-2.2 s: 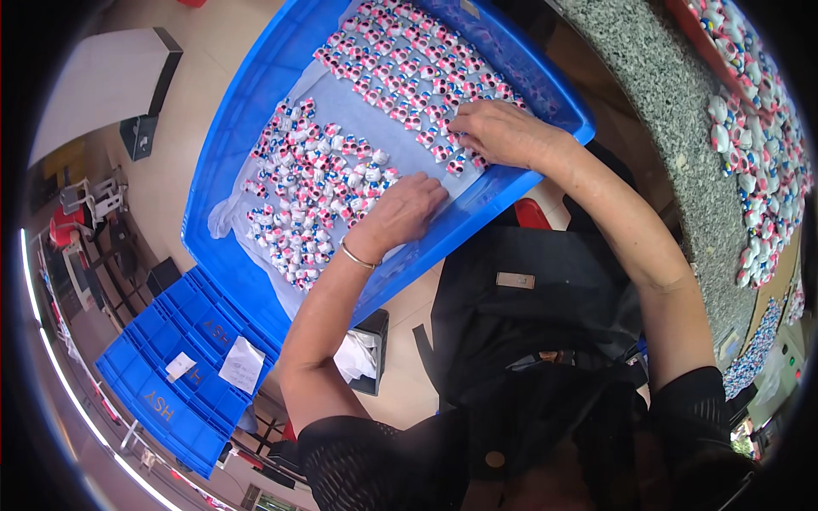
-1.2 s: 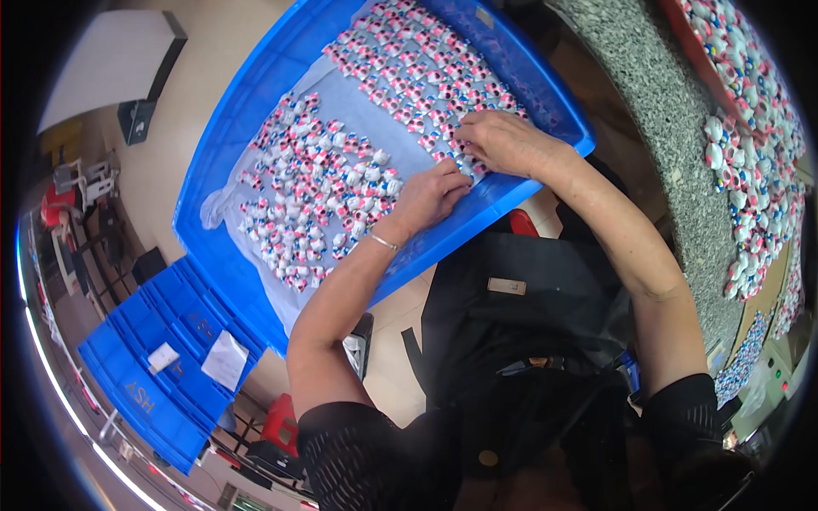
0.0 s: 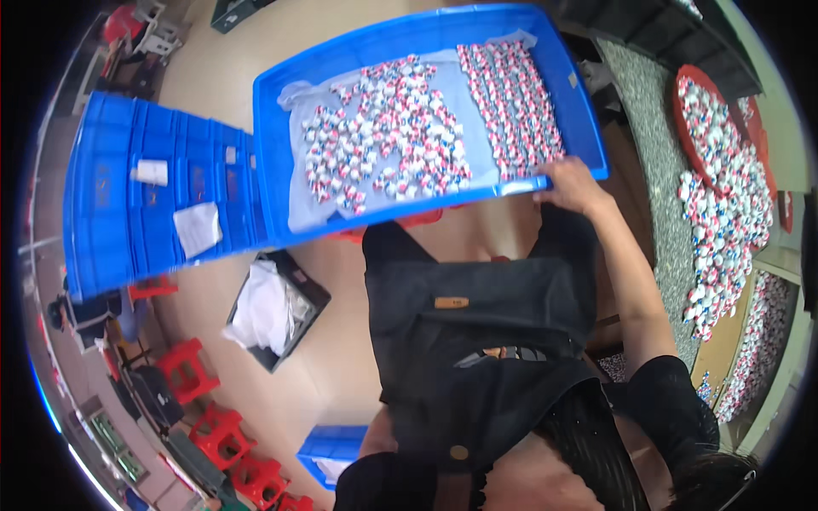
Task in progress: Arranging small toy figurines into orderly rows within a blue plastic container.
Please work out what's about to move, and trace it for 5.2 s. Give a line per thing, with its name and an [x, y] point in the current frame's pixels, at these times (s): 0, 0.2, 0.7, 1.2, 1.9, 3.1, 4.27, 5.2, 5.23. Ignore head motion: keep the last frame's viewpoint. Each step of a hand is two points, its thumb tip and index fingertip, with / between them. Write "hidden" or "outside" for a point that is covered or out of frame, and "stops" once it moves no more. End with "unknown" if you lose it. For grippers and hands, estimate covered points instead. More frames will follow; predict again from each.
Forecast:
white, pink and blue figurine: hidden hidden hidden hidden hidden [440, 71] [457, 56] stops
white, pink and blue figurine: hidden hidden hidden hidden hidden hidden [436, 89] [454, 69] [454, 69]
left hand: [375, 331]/[380, 327] [372, 314]/[378, 313] [333, 324]/[337, 329] [417, 80]/[426, 77] [439, 73]/[444, 64] [433, 87]/[436, 82] [428, 104]/[435, 97] [427, 120]/[438, 111] [426, 122]/[437, 113]
right hand: [539, 201]/[539, 176] [524, 215]/[524, 188] [509, 185]/[515, 170] [497, 214]/[490, 191] [497, 214]/[487, 196] [497, 214]/[483, 192] stops

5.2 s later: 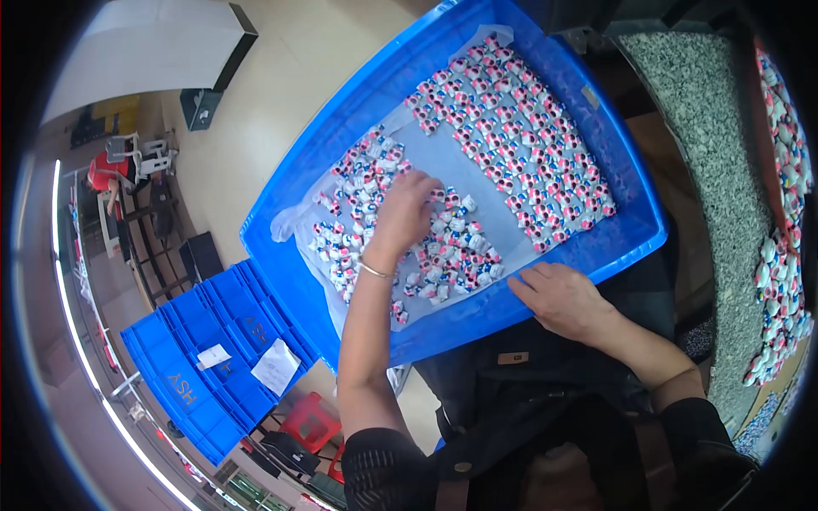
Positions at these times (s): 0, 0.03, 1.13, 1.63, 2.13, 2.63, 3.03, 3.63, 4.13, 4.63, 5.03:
white, pink and blue figurine: [436, 195] [435, 196] [426, 150] [434, 143] stops
white, pink and blue figurine: hidden hidden hidden [448, 199] [441, 150] stops
white, pink and blue figurine: [468, 203] [468, 203] [468, 203] [468, 203] [468, 203] [457, 180] [449, 190] [452, 168] stops
white, pink and blue figurine: hidden hidden hidden [413, 165] [413, 165] [413, 165] [413, 165] [413, 162] [466, 182] [475, 190] [475, 190]
white, pink and blue figurine: hidden hidden hidden hidden hidden hidden hidden hidden hidden [477, 247] [478, 218]
left hand: [429, 202]/[436, 186] [429, 204]/[436, 188] [442, 153]/[424, 143] [450, 201]/[441, 194] [445, 165]/[440, 154] [464, 185]/[457, 168] [449, 194]/[441, 183] [410, 169]/[414, 154] [471, 194]/[465, 180] [461, 237]/[475, 229] [468, 219]/[476, 205]

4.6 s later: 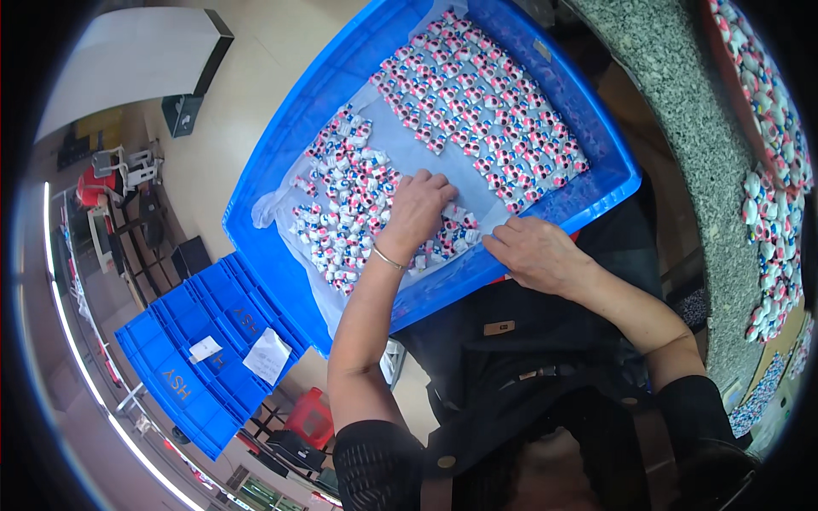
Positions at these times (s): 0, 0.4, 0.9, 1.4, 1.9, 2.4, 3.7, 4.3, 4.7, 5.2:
white, pink and blue figurine: [450, 207] [446, 176] [445, 153] [453, 158] [453, 158] [453, 158] [453, 158] hidden hidden hidden
white, pink and blue figurine: hidden hidden hidden [418, 156] [433, 172] [437, 185] [461, 163] stops
white, pink and blue figurine: hidden hidden hidden hidden hidden hidden hidden [465, 212] [467, 205] [473, 191]
left hand: [437, 203]/[451, 194] [442, 184]/[448, 169] [448, 167]/[449, 162] [410, 164]/[410, 152] [437, 173]/[432, 159] [443, 198]/[433, 170] [465, 201]/[464, 182] [456, 223]/[466, 210] [466, 214]/[469, 197] [463, 207]/[461, 186]

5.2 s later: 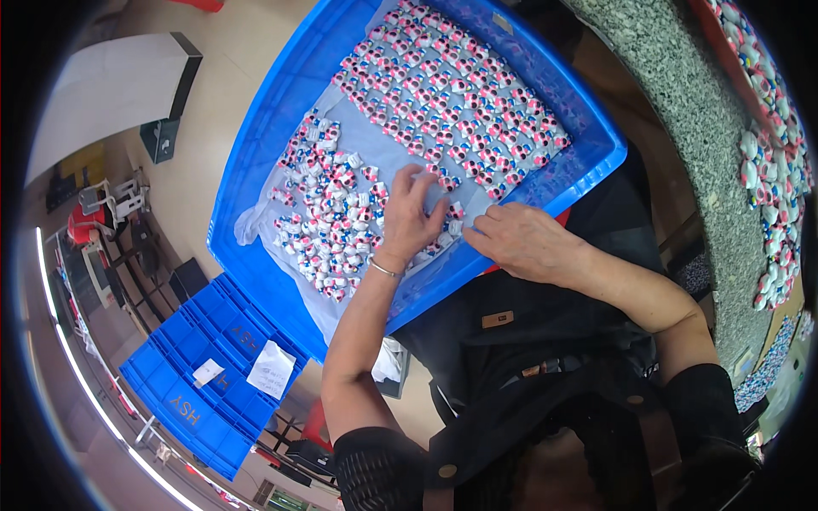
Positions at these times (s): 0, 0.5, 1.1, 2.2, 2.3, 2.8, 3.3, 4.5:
left hand: [442, 200]/[436, 179] [440, 188]/[437, 176] [452, 196]/[450, 186] [468, 214]/[471, 196] [468, 209]/[469, 190] [414, 197]/[419, 181] [483, 214]/[485, 203] [326, 110]/[316, 106]
right hand: [494, 250]/[475, 234] [495, 248]/[474, 235] [496, 253]/[473, 234] [529, 300]/[512, 272] unknown

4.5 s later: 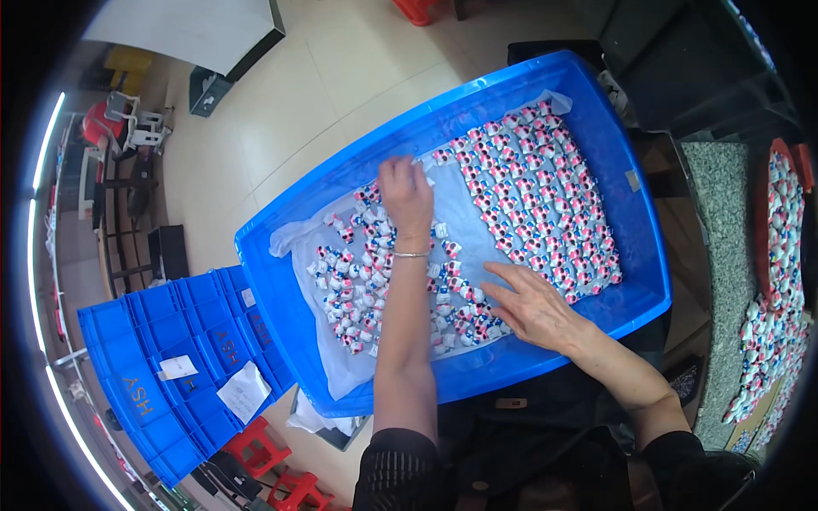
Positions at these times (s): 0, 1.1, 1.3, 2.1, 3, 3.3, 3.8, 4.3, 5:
white, pink and blue figurine: hidden hidden hidden [419, 190] [438, 199] [454, 198] stops
white, pink and blue figurine: hidden hidden hidden hidden hidden hidden [430, 214] [435, 214] [460, 215]
left hand: [423, 165]/[416, 157] [427, 180]/[422, 167] [423, 187]/[417, 172] [421, 188]/[418, 182] [435, 205]/[434, 192] [450, 208]/[452, 193] [425, 213]/[428, 202] [437, 222]/[440, 214] [460, 247]/[444, 238]
right hand: [495, 314]/[485, 289] [492, 311]/[484, 290] [492, 309]/[483, 287] [449, 210]/[438, 177] [473, 216]/[468, 190] [482, 222]/[473, 207] [491, 211]/[470, 185] [498, 232]/[485, 211] [499, 233]/[486, 213]

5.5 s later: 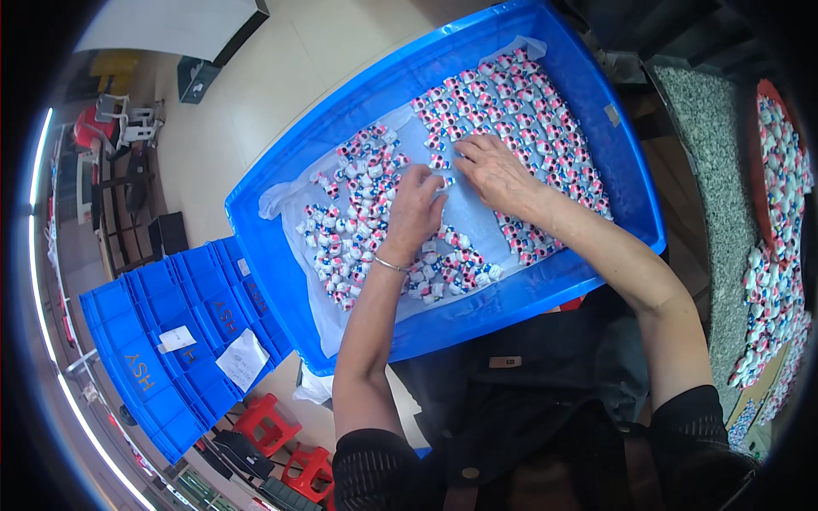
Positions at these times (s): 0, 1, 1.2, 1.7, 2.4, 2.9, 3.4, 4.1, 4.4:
white, pink and blue figurine: hidden [438, 213] [439, 212] [441, 209] [458, 187] stops
white, pink and blue figurine: hidden hidden hidden hidden [453, 237] [466, 213] [462, 199] [468, 196] [468, 196]
white, pink and blue figurine: hidden hidden hidden hidden hidden hidden hidden [469, 241] [477, 215]
left hand: [441, 197]/[444, 185] [437, 220]/[442, 206] [437, 215]/[443, 201] [453, 209]/[445, 199] [443, 240]/[451, 233] [463, 224]/[464, 213] [466, 211]/[457, 198] [455, 244]/[470, 237] [471, 219]/[469, 212]
right hand: [473, 177]/[456, 161] [507, 203]/[483, 185] [505, 245]/[486, 226] [507, 254]/[496, 235] [508, 253]/[498, 234] [487, 203]/[478, 194] [484, 198]/[464, 193] [509, 224]/[491, 211] [516, 249]/[499, 234]

